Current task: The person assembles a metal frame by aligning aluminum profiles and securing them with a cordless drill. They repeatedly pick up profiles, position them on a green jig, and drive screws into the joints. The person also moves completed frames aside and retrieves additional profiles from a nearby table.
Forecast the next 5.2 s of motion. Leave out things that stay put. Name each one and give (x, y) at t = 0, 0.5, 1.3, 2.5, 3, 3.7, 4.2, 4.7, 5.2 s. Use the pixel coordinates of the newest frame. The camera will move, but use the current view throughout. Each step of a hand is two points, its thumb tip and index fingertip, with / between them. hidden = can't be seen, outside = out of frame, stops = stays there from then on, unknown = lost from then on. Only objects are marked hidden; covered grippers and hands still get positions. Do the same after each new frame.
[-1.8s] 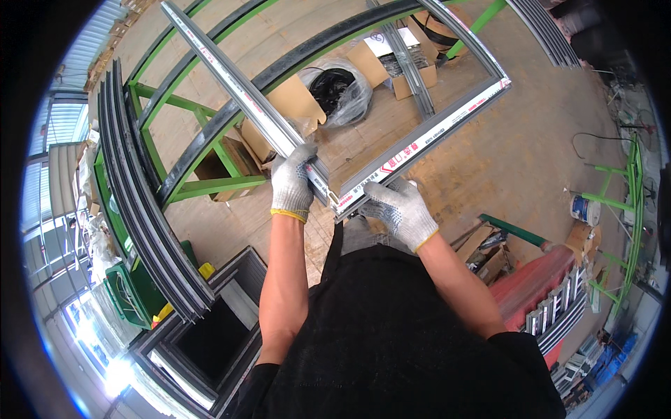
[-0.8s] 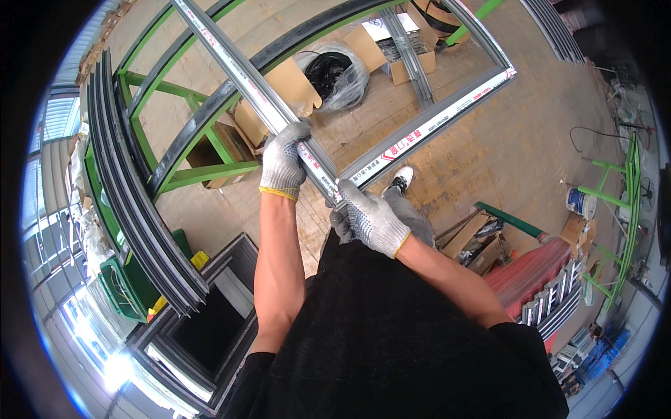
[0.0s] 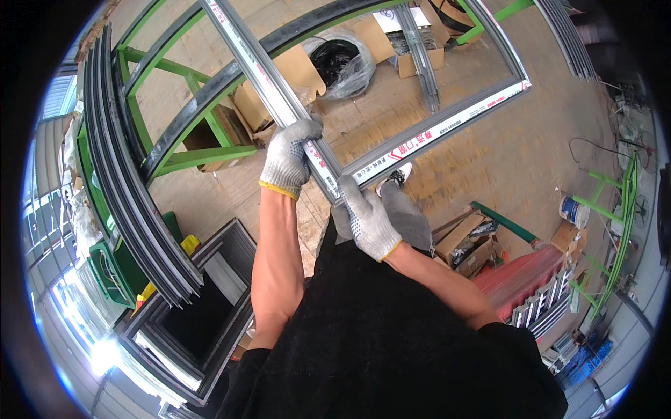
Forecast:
U-shaped aluminum frame: (436, 128) (436, 129) (447, 117) (436, 113) (436, 113) (436, 113) (436, 113) (436, 113) (433, 118)
teal cordless drill: hidden hidden hidden (482, 369) (476, 368) (547, 295) (573, 207) (575, 117) (552, 74)
left hand: (311, 122)/(315, 118) (306, 156)/(319, 166) (293, 185)/(311, 202) (337, 198)/(338, 199) (425, 220)/(415, 222) (500, 214)/(490, 222) (500, 92)/(497, 109) (508, 95)/(503, 99) (469, 108)/(469, 108)
right hand: (346, 179)/(340, 207) (330, 207)/(331, 206) (455, 128)/(454, 133) (478, 212)/(477, 211) (467, 349)/(461, 356) (511, 275)/(520, 267) (514, 200)/(519, 184) (531, 143)/(533, 126) (526, 101)/(507, 82)

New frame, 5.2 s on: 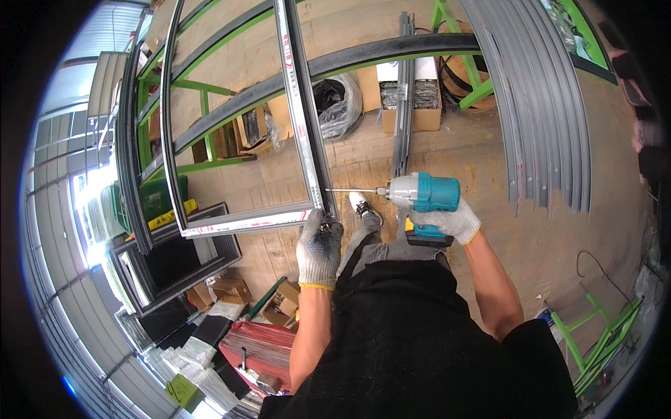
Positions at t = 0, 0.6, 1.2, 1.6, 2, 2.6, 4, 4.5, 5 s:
teal cordless drill: (426, 201) (412, 189) (410, 191) (408, 191) (410, 186) (411, 184) (413, 178) (410, 180) (441, 167)
left hand: (310, 213)/(316, 212) (323, 205)/(328, 202) (325, 206)/(326, 202) (323, 206)/(323, 202) (325, 206)/(326, 201) (327, 207)/(329, 201) (302, 216)/(307, 214) (303, 217)/(307, 215) (307, 232)/(317, 234)
right hand: (410, 218)/(409, 185) (415, 202)/(402, 178) (413, 204)/(402, 176) (410, 202)/(399, 178) (413, 200)/(401, 176) (414, 197)/(406, 179) (402, 200)/(385, 184) (402, 195)/(386, 180) (429, 187)/(424, 159)

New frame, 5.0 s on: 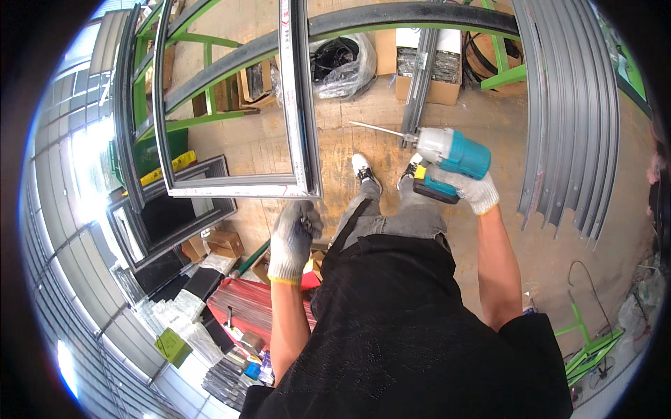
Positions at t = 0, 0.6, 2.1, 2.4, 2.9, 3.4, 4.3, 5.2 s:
U-shaped aluminum frame: (239, 189) (258, 184) (279, 169) (279, 169) (279, 169) (236, 167) (239, 173) (241, 193)
teal cordless drill: (451, 158) (375, 170) (299, 306) (293, 300) (298, 281) (292, 224) (283, 220) (304, 221)
left hand: (296, 202)/(307, 205) (262, 184)/(257, 168) (264, 219)/(277, 215) (257, 217)/(268, 213) (262, 215)/(273, 207) (326, 126)/(330, 134) (329, 119)/(335, 122) (327, 129)/(328, 128)
right hand: (433, 172)/(433, 139) (366, 185)/(375, 177) (286, 292)/(297, 292) (275, 294)/(293, 286) (283, 274)/(299, 269) (281, 225)/(298, 217) (280, 217)/(296, 210) (293, 216)/(309, 206)

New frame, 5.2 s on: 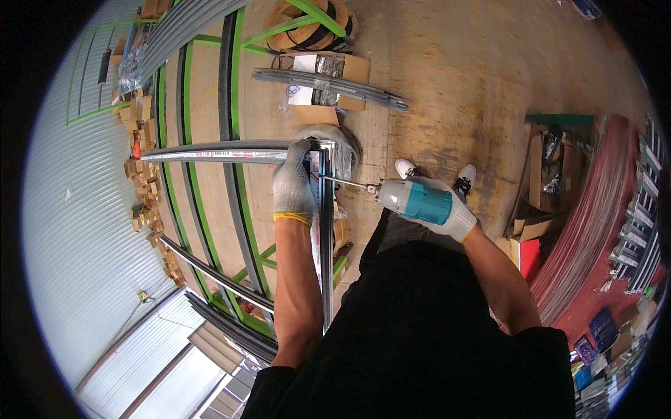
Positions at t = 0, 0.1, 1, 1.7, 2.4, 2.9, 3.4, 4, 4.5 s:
U-shaped aluminum frame: (323, 236) (324, 236) (313, 236) (313, 236) (324, 250) (328, 257) (324, 259) (357, 256) (364, 234)
teal cordless drill: (416, 201) (418, 201) (488, 178) (392, 57) (364, 68) (352, 79) (353, 74) (366, 43) (437, 92)
left hand: (303, 140)/(309, 142) (303, 141)/(310, 144) (270, 192)/(283, 191) (369, 192)/(377, 190) (347, 179)/(351, 176) (347, 187)/(351, 186) (334, 177)/(341, 177) (371, 295)/(381, 289) (327, 318)/(345, 315)
right hand: (407, 213)/(400, 190) (407, 211)/(400, 188) (471, 193)/(471, 175) (401, 82)/(378, 75) (378, 85)/(356, 89) (354, 84)/(336, 94) (372, 85)/(350, 93) (379, 57)/(362, 55) (431, 100)/(420, 86)

